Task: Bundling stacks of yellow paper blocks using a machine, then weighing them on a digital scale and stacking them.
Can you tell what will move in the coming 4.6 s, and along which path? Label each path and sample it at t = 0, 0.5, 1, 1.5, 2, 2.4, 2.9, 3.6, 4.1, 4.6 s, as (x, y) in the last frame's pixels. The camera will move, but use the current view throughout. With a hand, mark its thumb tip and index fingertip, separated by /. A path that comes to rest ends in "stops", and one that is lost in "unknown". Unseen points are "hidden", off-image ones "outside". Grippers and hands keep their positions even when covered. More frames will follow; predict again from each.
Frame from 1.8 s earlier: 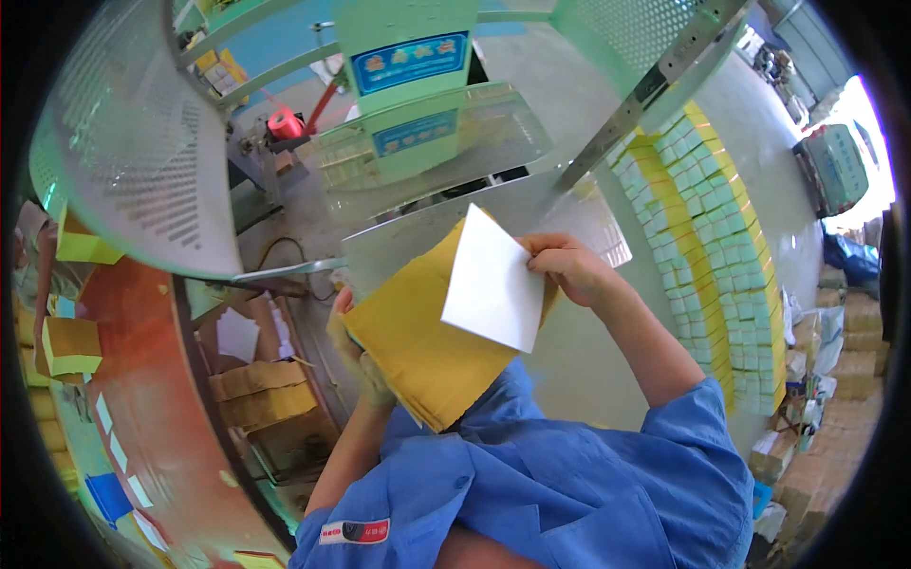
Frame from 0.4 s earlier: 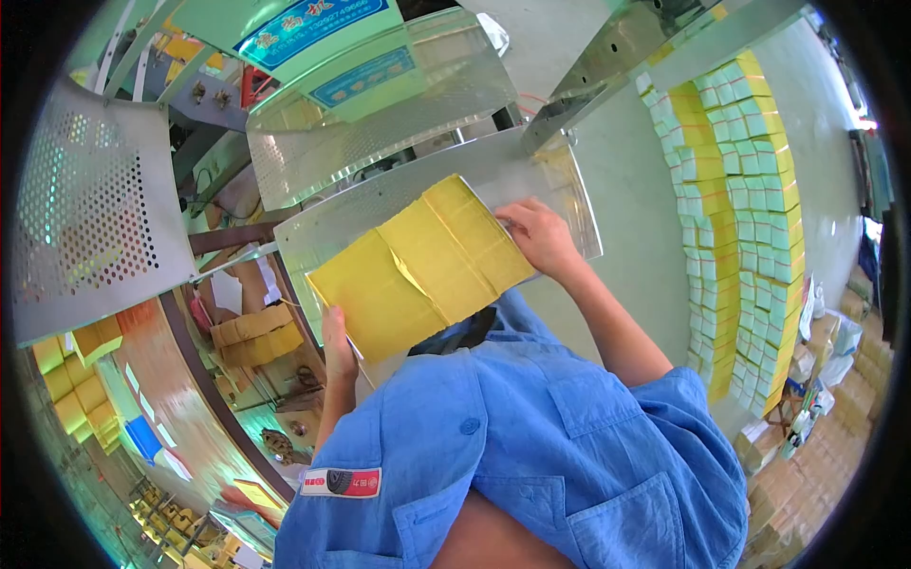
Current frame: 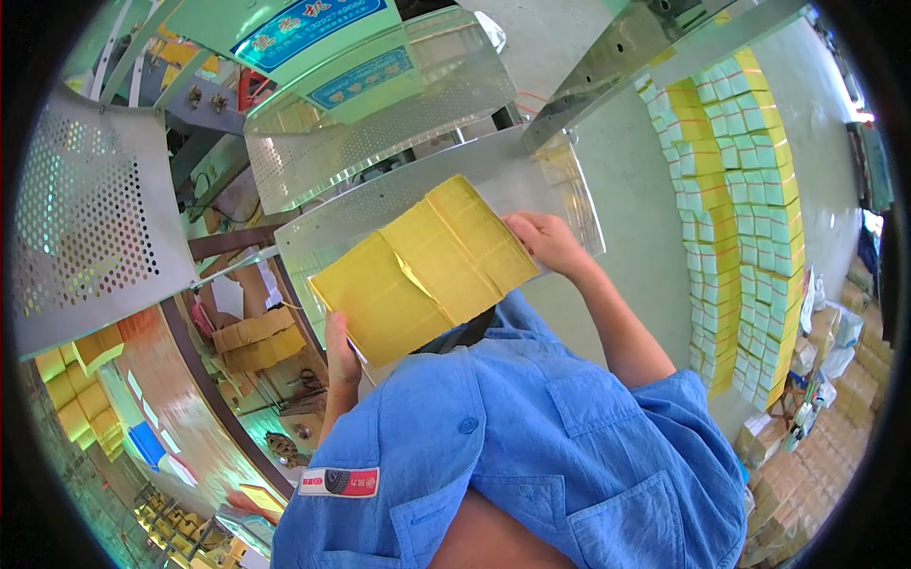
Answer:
large stack of yellow paper: (423, 270) (426, 260) (455, 173) (453, 175) (454, 177) (455, 172) (453, 173) (456, 172) (461, 170) (454, 173)
white paper sheet: (349, 344) hidden hidden hidden hidden hidden hidden (340, 182) (349, 174) (343, 201)
left hand: (333, 313)/(352, 296) (335, 296)/(360, 276) (375, 199)/(386, 192) (397, 203)/(379, 188) (388, 208)/(380, 195) (420, 200)/(362, 174) (407, 206)/(350, 182) (419, 204)/(341, 183) (428, 205)/(345, 175) (354, 201)/(365, 185)
right hand: (513, 223)/(502, 222) (503, 212)/(501, 217) (566, 166)/(565, 158) (486, 165)/(480, 148) (472, 175)/(467, 151) (462, 179)/(456, 152) (477, 166)/(468, 149) (478, 176)/(461, 164) (476, 170)/(462, 154) (476, 171)/(456, 149)

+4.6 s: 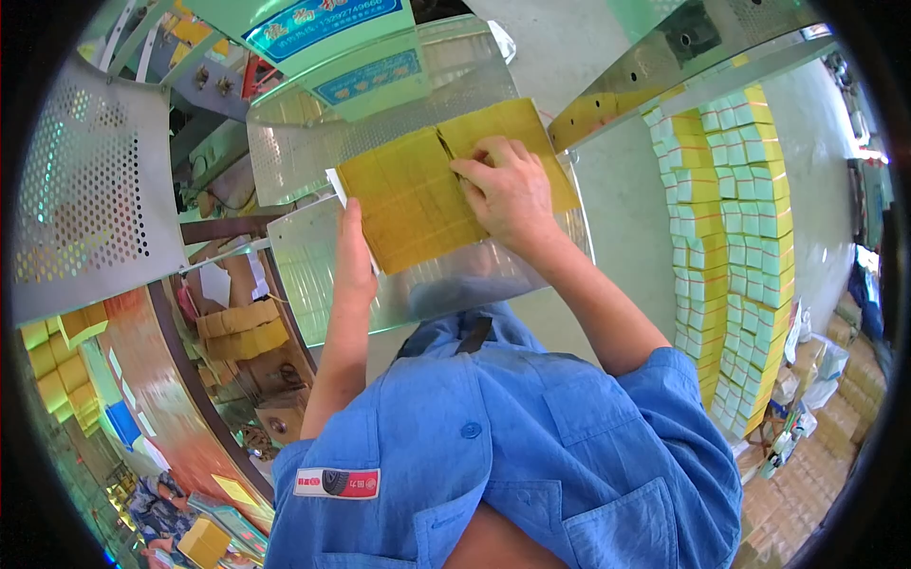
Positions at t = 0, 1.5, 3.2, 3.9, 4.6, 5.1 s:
large stack of yellow paper: (455, 182) (459, 182) (463, 191) (465, 179) (429, 200) (425, 197)
white paper sheet: (342, 199) hidden (372, 251) (383, 207) (404, 252) (341, 199)
left hand: (353, 200)/(365, 185) (357, 196)/(380, 196) (402, 239)/(360, 209) (398, 233)/(384, 204) (420, 276)/(392, 246) (363, 230)/(332, 205)
right hand: (478, 183)/(461, 159) (571, 166)/(556, 169) (561, 183)/(556, 168) (582, 233)/(573, 228) (353, 182)/(377, 176) (352, 185)/(372, 177)

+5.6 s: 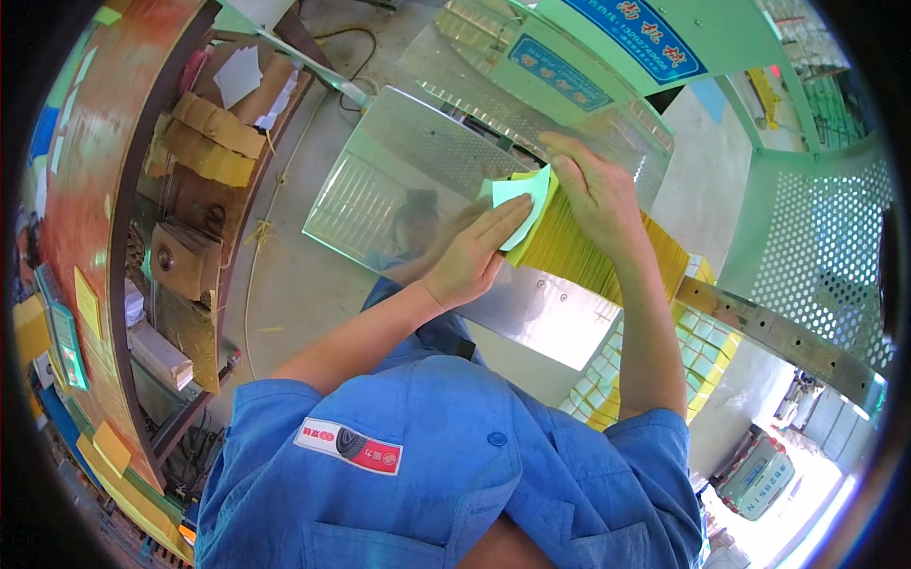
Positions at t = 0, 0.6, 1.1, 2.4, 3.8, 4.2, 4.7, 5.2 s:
large stack of yellow paper: (595, 242) (594, 243) (596, 244) (606, 248) (543, 247) stops
white paper sheet: (521, 205) (525, 191) (526, 205) hidden (471, 166) (466, 156) (457, 141) (462, 154)
left hand: (502, 241)/(533, 202) (506, 231)/(529, 191) (509, 239)/(541, 203) (505, 212)/(513, 188) (493, 157)/(486, 171) (483, 138)/(479, 159) (467, 137)/(437, 158) (488, 135)/(462, 154)
right hand: (558, 158)/(550, 142) (564, 166)/(557, 159) (562, 182)/(552, 172) (534, 230)/(570, 172) (604, 284)/(599, 290) stops

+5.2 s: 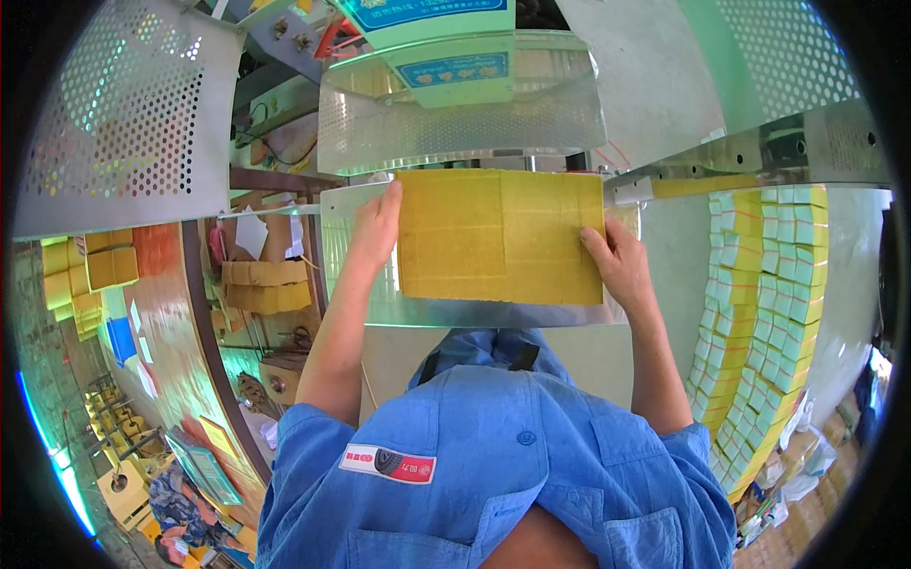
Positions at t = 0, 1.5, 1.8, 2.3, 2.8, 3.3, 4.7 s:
large stack of yellow paper: (500, 236) (506, 237) (510, 239) (503, 235) (498, 153) (497, 155) (452, 225)
white paper sheet: (394, 206) (402, 221) (404, 224) (406, 205) (406, 134) (403, 146) (359, 214)
left hand: (392, 182)/(403, 202) (402, 214)/(434, 210) (402, 213)/(432, 210) (403, 226)/(434, 213) (408, 142)/(434, 141) (420, 158)/(441, 150) (359, 228)/(387, 217)
right hand: (585, 230)/(597, 238) (607, 239)/(596, 234) (615, 229)/(597, 226) (602, 232)/(583, 208) (591, 148)/(573, 137) (593, 143)/(572, 132) (549, 220)/(528, 207)

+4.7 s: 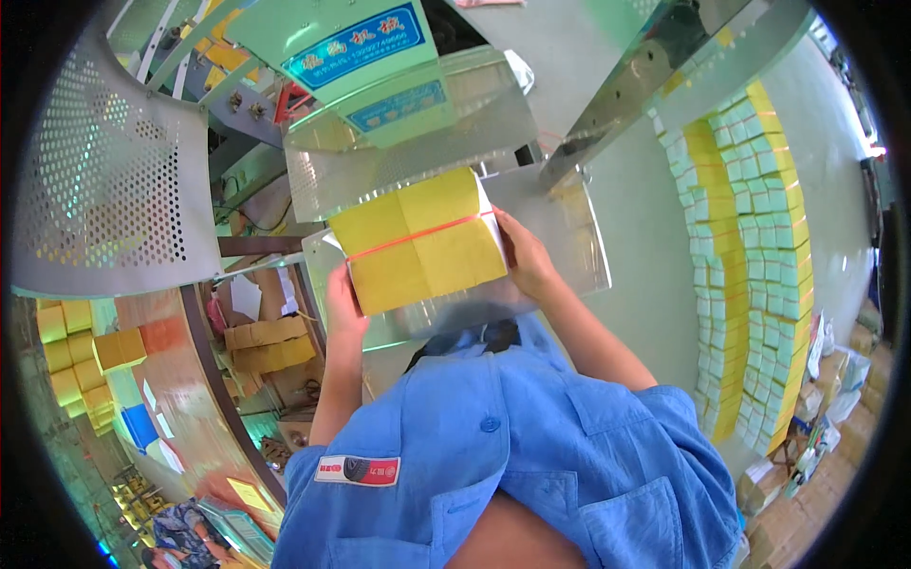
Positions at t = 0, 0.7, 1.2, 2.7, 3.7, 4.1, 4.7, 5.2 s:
large stack of yellow paper: (420, 240) (417, 261) (408, 251) (517, 297) (709, 187) (699, 167) (690, 151) (691, 157)
white paper sheet: (491, 220) (497, 245) hidden hidden (751, 202) hidden hidden hidden
white paper sheet: (337, 249) (334, 265) hidden hidden (687, 148) (681, 141) (678, 129) (678, 132)
left hand: (340, 261)/(363, 247) (305, 269)/(330, 264) (323, 288)/(334, 267) (521, 240)/(534, 237) (701, 150)/(702, 161) (689, 136)/(694, 147) (691, 129)/(678, 135) (691, 130)/(680, 133)
right hand: (502, 214)/(484, 209) (520, 232)/(515, 227) (511, 237)/(494, 207) (621, 312)/(603, 297) (757, 196)/(745, 193) (734, 158)/(724, 160) (725, 151)/(723, 158) (716, 150)/(710, 159)

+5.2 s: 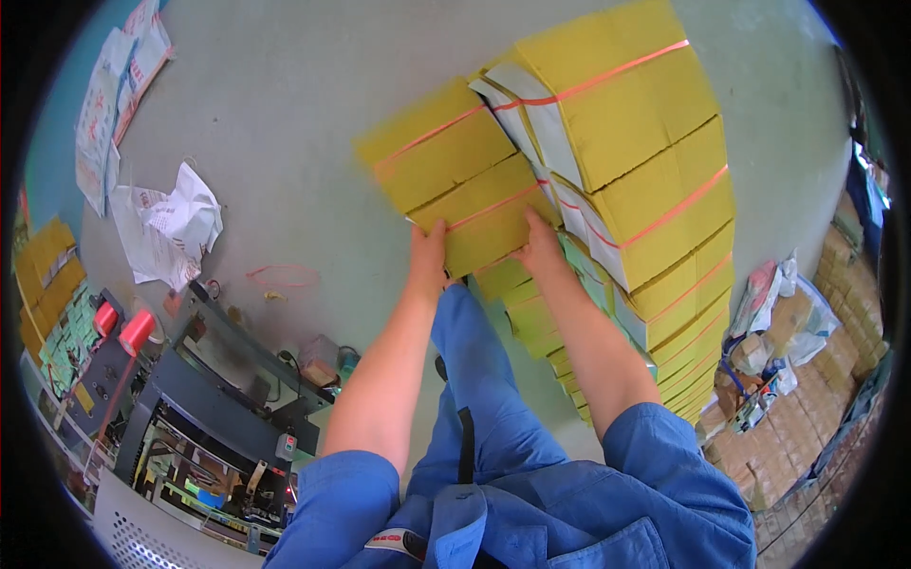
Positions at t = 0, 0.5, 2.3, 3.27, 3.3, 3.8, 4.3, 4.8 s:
left hand: (442, 219)/(429, 212) (392, 403)/(374, 390) (430, 564)/(433, 561) outside stops
right hand: (527, 212)/(524, 212) (530, 373)/(533, 371) (350, 517)/(350, 512) (342, 566)/(344, 566) (342, 565)/(344, 566) (341, 568)/outside outside outside

